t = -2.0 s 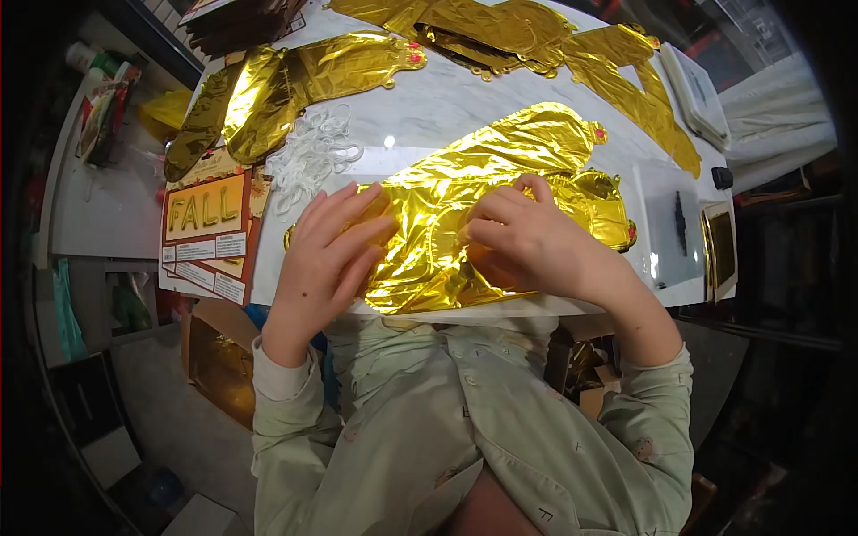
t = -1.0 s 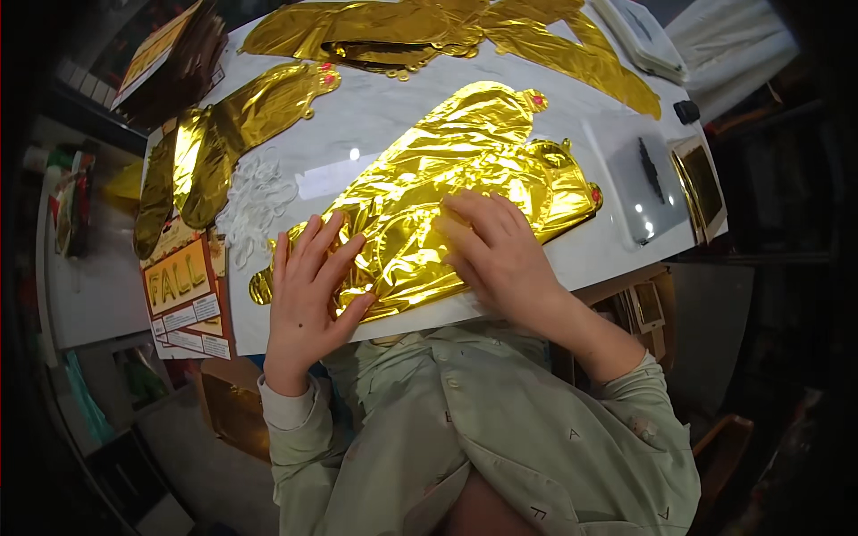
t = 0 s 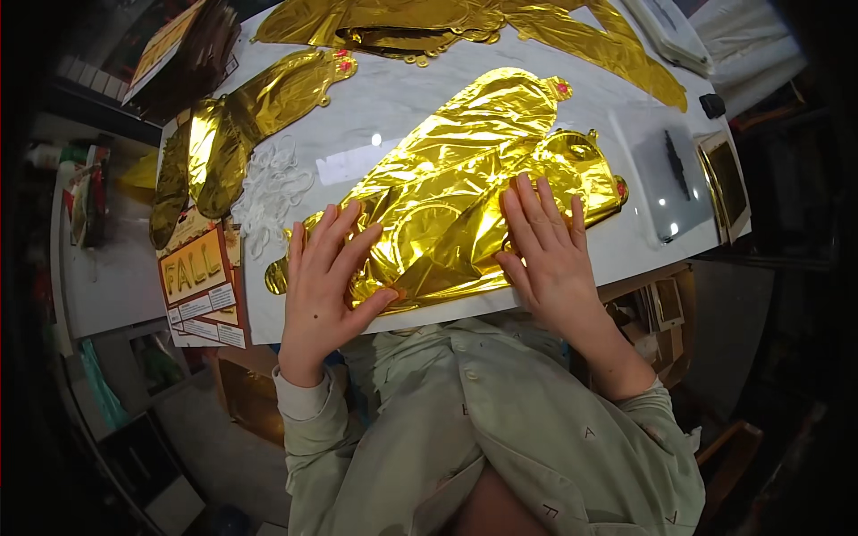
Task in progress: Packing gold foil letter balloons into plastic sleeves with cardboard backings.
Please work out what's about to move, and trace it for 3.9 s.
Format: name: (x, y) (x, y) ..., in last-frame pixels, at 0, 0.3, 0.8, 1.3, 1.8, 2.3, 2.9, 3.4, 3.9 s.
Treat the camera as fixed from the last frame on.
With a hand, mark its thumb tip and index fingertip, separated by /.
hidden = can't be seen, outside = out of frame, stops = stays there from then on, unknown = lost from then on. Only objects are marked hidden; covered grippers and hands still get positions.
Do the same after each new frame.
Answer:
gold foil letter balloon stack: (449, 208) (449, 207) (451, 206) (448, 212) (440, 217) (442, 215) (452, 207) (442, 224) (443, 222)
right hand: (502, 255)/(510, 191) (507, 246)/(524, 181) (531, 212)/(538, 153) (521, 222)/(523, 163) (528, 219)/(524, 161) (521, 244)/(510, 186) (503, 206)/(488, 159) (396, 187)/(399, 179) (407, 192)/(405, 184)

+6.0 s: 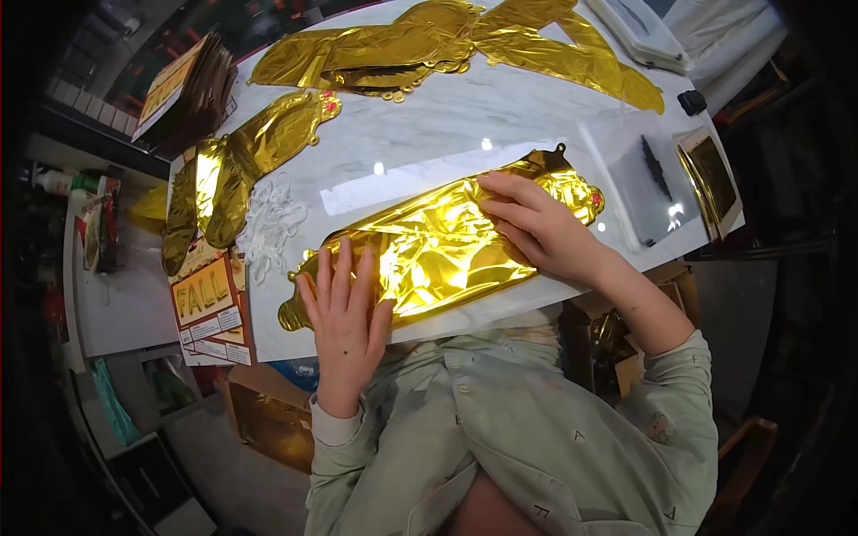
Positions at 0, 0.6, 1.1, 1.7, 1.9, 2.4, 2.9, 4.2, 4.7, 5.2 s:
gold foil letter balloon stack: (442, 244) (453, 242) (462, 241) (459, 245) (457, 245) (459, 247) (447, 251) (420, 263) stops
left hand: (383, 300)/(368, 250) (436, 268)/(419, 212) (430, 267)/(418, 210) (427, 261)/(418, 212) (425, 262)/(417, 214) (422, 279)/(421, 224) (500, 335)/(495, 276) (335, 335)/(331, 313) (348, 339)/(341, 324) (367, 337)/(342, 326)
right hand: (502, 229)/(483, 205) (516, 207)/(504, 186) (529, 163)/(525, 155) (494, 226)/(468, 185) (495, 232)/(471, 193) (498, 231)/(472, 194) (500, 225)/(472, 193) (480, 261)/(443, 235) (471, 322)/(427, 308) (470, 320)/(422, 300)

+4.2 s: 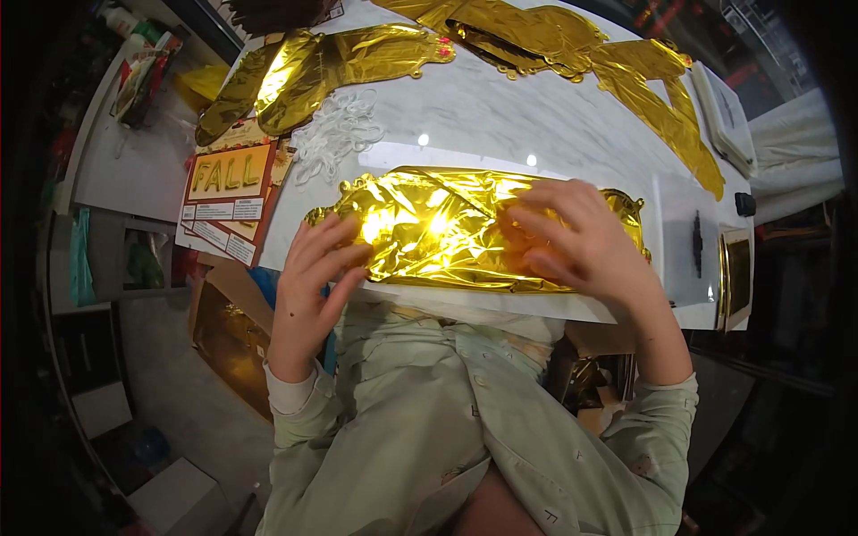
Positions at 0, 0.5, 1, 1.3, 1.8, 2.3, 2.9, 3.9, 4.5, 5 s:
gold foil letter balloon stack: (476, 230) (470, 227) (473, 229) (474, 229) (485, 231) (502, 235) (506, 236) (511, 234) stops
left hand: (354, 269)/(361, 246) (365, 279)/(364, 260) (385, 285)/(365, 263) (386, 283)/(362, 262) (380, 274)/(367, 243) (488, 308)/(488, 232) (490, 309)/(487, 233) (482, 263)/(497, 238) (478, 263)/(499, 232) (489, 272)/(498, 239)
right hand: (531, 253)/(512, 213) (494, 309)/(458, 279) (494, 307)/(458, 269) (502, 305)/(470, 260) (512, 275)/(487, 239) (519, 271)/(503, 220) (548, 278)/(545, 237) (545, 268)/(544, 249) (557, 287)/(557, 268) (544, 285)/(555, 273)

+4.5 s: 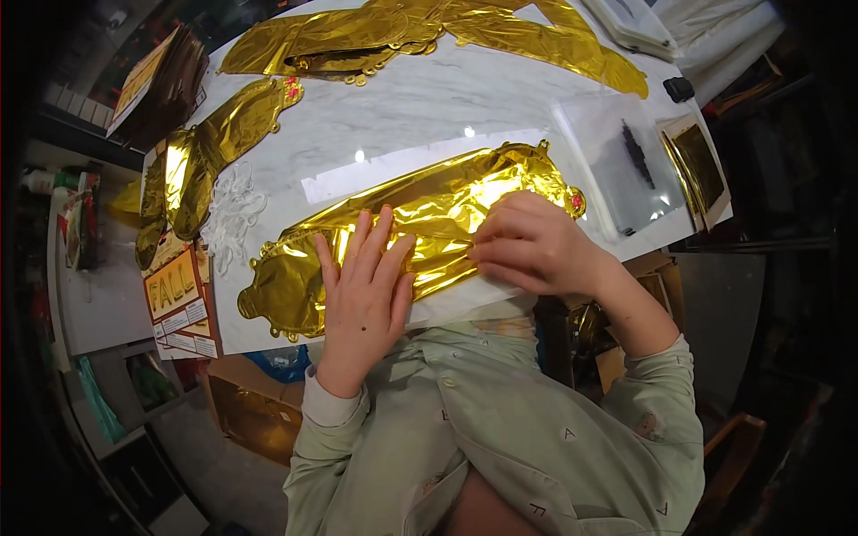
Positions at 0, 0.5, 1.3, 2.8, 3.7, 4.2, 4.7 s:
gold foil letter balloon stack: (421, 230) (423, 231) (418, 230) (398, 242) (395, 242) (431, 205) (423, 210)
FALL printed cardboard backing: (173, 287) (173, 287) (173, 287) (173, 287) (182, 342) (365, 248) (366, 239)
left hand: (401, 277)/(407, 240) (415, 281)/(409, 247) (419, 278)/(393, 220) (398, 281)/(369, 221) (193, 395)/(184, 394) (317, 326)/(329, 324) (385, 282)/(382, 223)
right hand: (486, 270)/(475, 253) (475, 271)/(479, 256) (440, 251)/(430, 201) (449, 233)/(438, 172) (444, 233)/(434, 172) (439, 234)/(430, 175) (437, 234)/(429, 174)

